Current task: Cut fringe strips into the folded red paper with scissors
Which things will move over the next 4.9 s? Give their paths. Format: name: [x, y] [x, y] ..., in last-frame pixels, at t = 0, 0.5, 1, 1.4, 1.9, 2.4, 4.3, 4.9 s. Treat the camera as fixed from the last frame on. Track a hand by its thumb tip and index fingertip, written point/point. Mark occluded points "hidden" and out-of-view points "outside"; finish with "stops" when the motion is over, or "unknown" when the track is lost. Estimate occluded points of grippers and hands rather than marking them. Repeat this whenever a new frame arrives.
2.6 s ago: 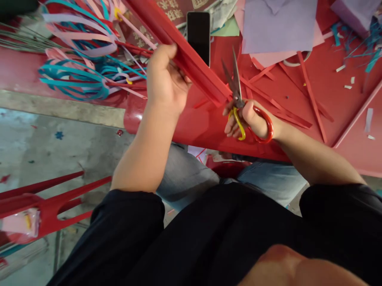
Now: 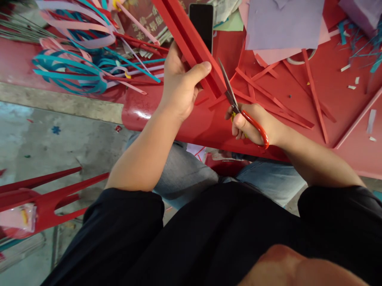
folded red paper: [190, 44] [191, 44] [189, 41] [197, 46] [197, 40] [202, 41] [215, 52] [214, 50]
left hand: [211, 66]/[195, 46] [212, 66]/[195, 45] [208, 70]/[196, 52] [219, 80]/[207, 59] [223, 85]/[217, 65] [227, 91]/[221, 75] [241, 104]/[230, 95] [240, 105]/[229, 96]
right hand: [231, 123]/[235, 127] [230, 118]/[234, 125] [230, 123]/[235, 129] [234, 125]/[235, 130] [236, 130]/[235, 130] unknown

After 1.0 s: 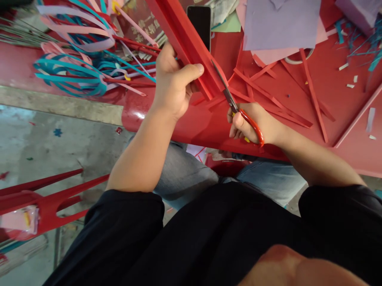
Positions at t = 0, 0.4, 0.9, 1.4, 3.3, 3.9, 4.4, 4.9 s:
folded red paper: [186, 43] [194, 47] [194, 41] [199, 43] [212, 53] [211, 51] [197, 53] [198, 53]
left hand: [205, 71]/[193, 54] [217, 81]/[204, 60] [220, 85]/[214, 66] [224, 91]/[219, 76] [239, 104]/[227, 95] [238, 105]/[227, 96] [211, 63]/[202, 64] [217, 77]/[209, 72]
right hand: [228, 123]/[234, 129] [231, 125]/[233, 130] [234, 130]/[234, 130] unknown

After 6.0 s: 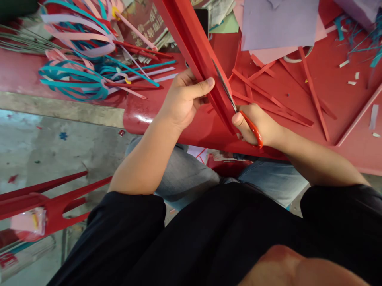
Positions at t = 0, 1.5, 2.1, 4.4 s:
folded red paper: [198, 57] [208, 59] [209, 59] [211, 68]
left hand: [217, 84]/[211, 79] [226, 90]/[221, 90] [227, 89]/[224, 89] [216, 78]/[210, 75]
right hand: [230, 117]/[242, 128] [236, 117]/[236, 128] [232, 116]/[232, 131] [232, 118]/[231, 129]

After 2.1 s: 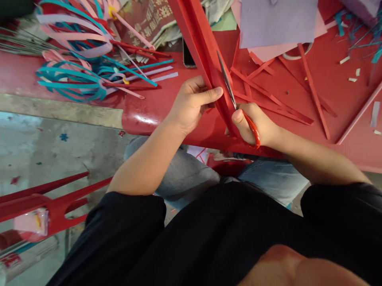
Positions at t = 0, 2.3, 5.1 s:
folded red paper: [206, 57] [208, 66] [225, 84]
left hand: [225, 88]/[222, 88] [213, 77]/[208, 73] [228, 95]/[224, 94]

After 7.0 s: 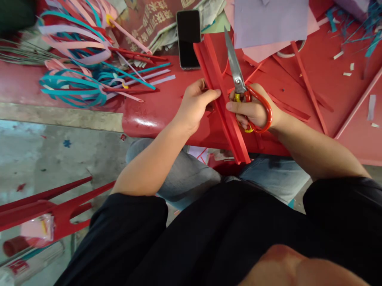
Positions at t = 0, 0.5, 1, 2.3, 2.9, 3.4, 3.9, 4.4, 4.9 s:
red-handled scissors: [241, 90] [255, 74] [225, 113] [224, 112] [225, 109] [226, 110] [227, 110] [228, 112] [232, 110]
folded red paper: [222, 97] [226, 87] [161, 27] [180, 41] [179, 40] [186, 45] [187, 48] [191, 49] [195, 50]
left hand: [220, 91]/[217, 92] [238, 114]/[235, 110] [175, 32]/[171, 52] [201, 65]/[195, 74] [198, 64]/[195, 73] [209, 70]/[203, 83] [210, 77]/[207, 88] [214, 80]/[209, 92] [222, 93]/[213, 104]
right hand: [223, 100]/[234, 105] [234, 80]/[244, 100] [217, 132]/[228, 134] [216, 122]/[228, 131] [216, 121]/[230, 127] [223, 130]/[225, 127] [219, 120]/[229, 128] [224, 130]/[227, 130] [223, 125]/[226, 128]

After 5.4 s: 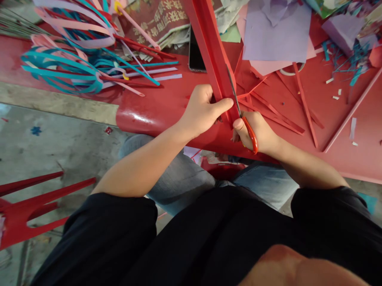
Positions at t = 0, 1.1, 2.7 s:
folded red paper: [213, 57] [212, 63] [213, 67]
left hand: [235, 101]/[223, 109] [224, 80]/[220, 84] [227, 88]/[218, 92]
right hand: [231, 126]/[237, 134] [229, 138]/[233, 129] unknown

